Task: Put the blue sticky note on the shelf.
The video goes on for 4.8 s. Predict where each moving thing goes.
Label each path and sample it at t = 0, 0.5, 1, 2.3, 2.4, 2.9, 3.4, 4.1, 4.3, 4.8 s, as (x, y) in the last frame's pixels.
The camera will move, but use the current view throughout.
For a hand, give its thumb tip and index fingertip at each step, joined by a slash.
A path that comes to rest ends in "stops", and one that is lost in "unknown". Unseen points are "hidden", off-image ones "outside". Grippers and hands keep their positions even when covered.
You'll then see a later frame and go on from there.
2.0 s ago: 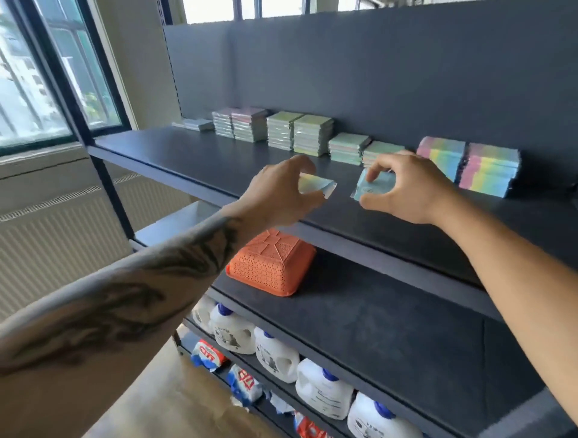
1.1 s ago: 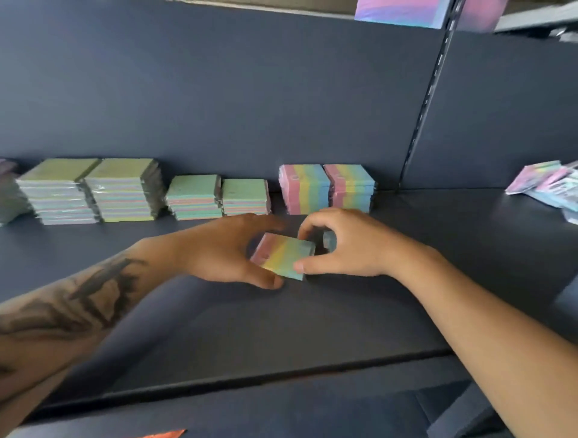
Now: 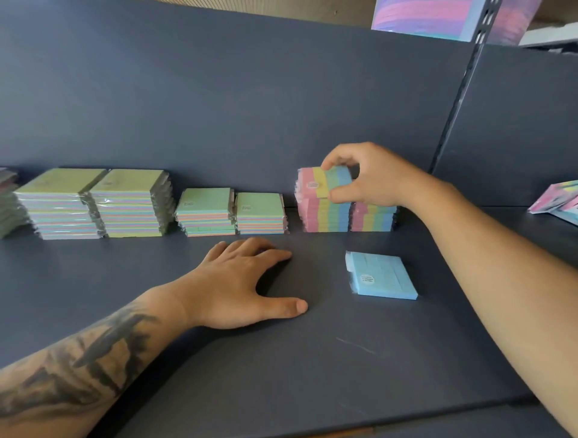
blue sticky note pad: (382, 275) (382, 275) (382, 275) (382, 275) (395, 278) (302, 290) outside outside outside outside
left hand: (306, 302)/(293, 250) (305, 301)/(295, 248) (306, 302)/(294, 250) (396, 310)/(374, 247) (411, 302)/(393, 250) (317, 307)/(292, 258) outside outside outside outside
right hand: (328, 197)/(321, 172) (328, 198)/(322, 186) (329, 198)/(317, 184) (385, 246)/(369, 235) (394, 239)/(374, 239) (344, 289)/(329, 258) outside/(36, 304) outside outside outside

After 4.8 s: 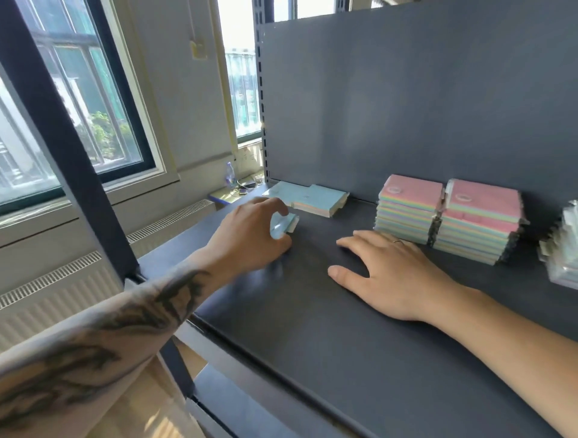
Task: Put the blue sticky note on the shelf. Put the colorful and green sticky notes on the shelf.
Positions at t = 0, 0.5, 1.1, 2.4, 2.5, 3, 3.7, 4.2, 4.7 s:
blue sticky note pad: (282, 224) (289, 186) (289, 191) (284, 189) stops
left hand: (286, 236)/(288, 213) (290, 195)/(292, 180) (292, 195)/(300, 186) (323, 217)/(320, 198) (323, 218)/(319, 197) (325, 240)/(316, 214) outside unknown

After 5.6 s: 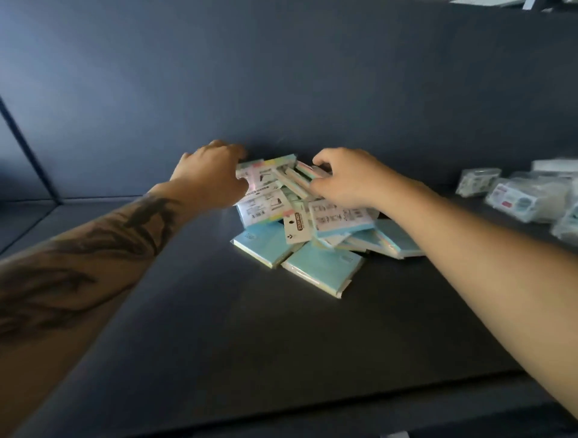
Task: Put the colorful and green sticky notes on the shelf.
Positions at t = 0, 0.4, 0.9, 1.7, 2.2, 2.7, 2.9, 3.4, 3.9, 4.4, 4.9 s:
rainbow striped sticky note pad: (247, 172) (227, 184) (220, 211) outside hidden hidden hidden outside outside outside outside
green sticky note pad: (310, 171) (301, 179) (291, 189) (80, 329) hidden hidden hidden outside outside stops
left hand: (238, 180)/(245, 157) (243, 195)/(223, 183) (239, 240)/(227, 204) outside unknown
right hand: (307, 182)/(310, 172) (311, 189)/(303, 183) (298, 199)/(288, 184) (58, 393)/(62, 304) unknown

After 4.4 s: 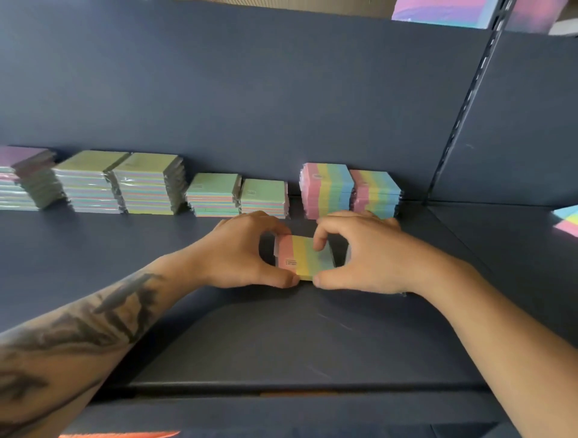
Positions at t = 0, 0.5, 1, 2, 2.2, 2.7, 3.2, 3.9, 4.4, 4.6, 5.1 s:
rainbow striped sticky note pad: (303, 256) (332, 232) (385, 177) (376, 175) stops
green sticky note pad: (379, 268) (379, 268) (379, 268) (379, 268) (381, 266) (369, 242) (357, 227) (336, 241) (272, 189) (260, 188) (260, 185)
left hand: (298, 280)/(293, 238) (328, 255)/(321, 212) (309, 257)/(297, 231) (324, 254)/(308, 240) (341, 254)/(326, 232) (342, 231)/(350, 234) (340, 224)/(334, 226) (331, 238)/(325, 242) (232, 254)/(224, 229) (230, 258)/(219, 234) (230, 257)/(219, 231)
right hand: (312, 276)/(318, 248) (332, 261)/(331, 223) (383, 199)/(379, 169) (377, 216)/(372, 209) (368, 277)/(359, 249) (349, 264)/(363, 232) (373, 235)/(373, 237) (332, 279)/(344, 234) (268, 206)/(271, 182) (259, 200)/(260, 182) (258, 200)/(256, 183)

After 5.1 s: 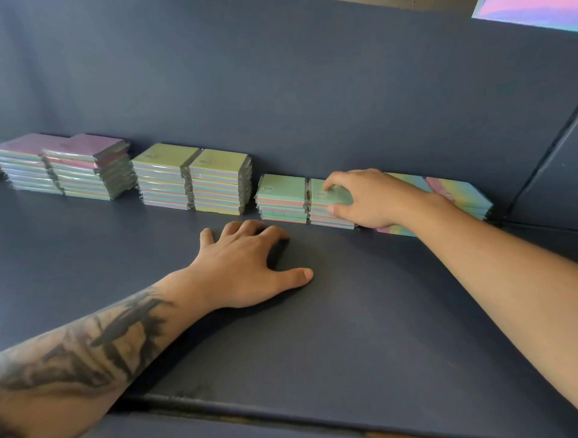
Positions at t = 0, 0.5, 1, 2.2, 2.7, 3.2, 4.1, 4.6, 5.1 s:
rainbow striped sticky note pad: outside outside outside outside outside hidden outside (375, 288) (373, 278)
green sticky note pad: hidden hidden hidden outside outside hidden (498, 390) (443, 277) (456, 283)
left hand: (312, 270)/(290, 238) (358, 336)/(332, 284) unknown
right hand: (330, 208)/(326, 189) (382, 296)/(363, 257) outside outside outside unknown

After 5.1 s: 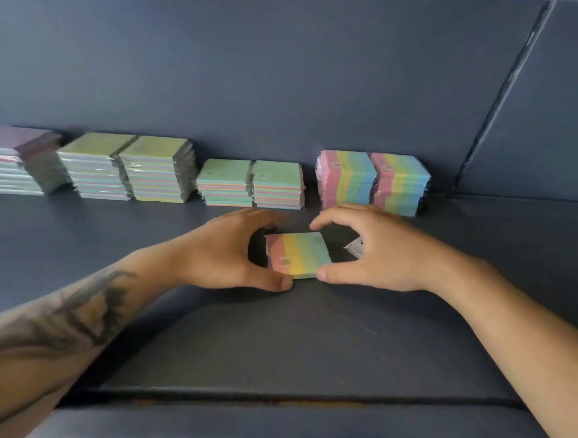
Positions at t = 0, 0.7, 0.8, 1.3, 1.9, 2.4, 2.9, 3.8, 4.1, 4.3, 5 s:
rainbow striped sticky note pad: (298, 255) (341, 210) (356, 175) (348, 157) (349, 158) (355, 157) (355, 157) (355, 157) (355, 157) (355, 157) hidden
green sticky note pad: (358, 247) (358, 247) (358, 247) (358, 247) (358, 247) (391, 254) (390, 256) (388, 244) (367, 237) (325, 245) (268, 166)
left hand: (291, 287)/(288, 223) (313, 267)/(287, 197) (311, 272)/(289, 213) (306, 269)/(292, 226) (307, 269)/(292, 227) (411, 288)/(383, 240) (395, 264)/(373, 252) (374, 211)/(369, 227) (362, 240)/(358, 232) (324, 231)/(327, 229) (208, 249)/(208, 223)
right hand: (317, 273)/(309, 226) (330, 239)/(323, 194) (345, 203)/(340, 164) (340, 176)/(334, 157) (346, 174)/(336, 152) (395, 223)/(386, 227) (388, 269)/(384, 250) (394, 266)/(408, 218) (382, 261)/(403, 240) (336, 277)/(368, 233) (272, 192)/(270, 157)

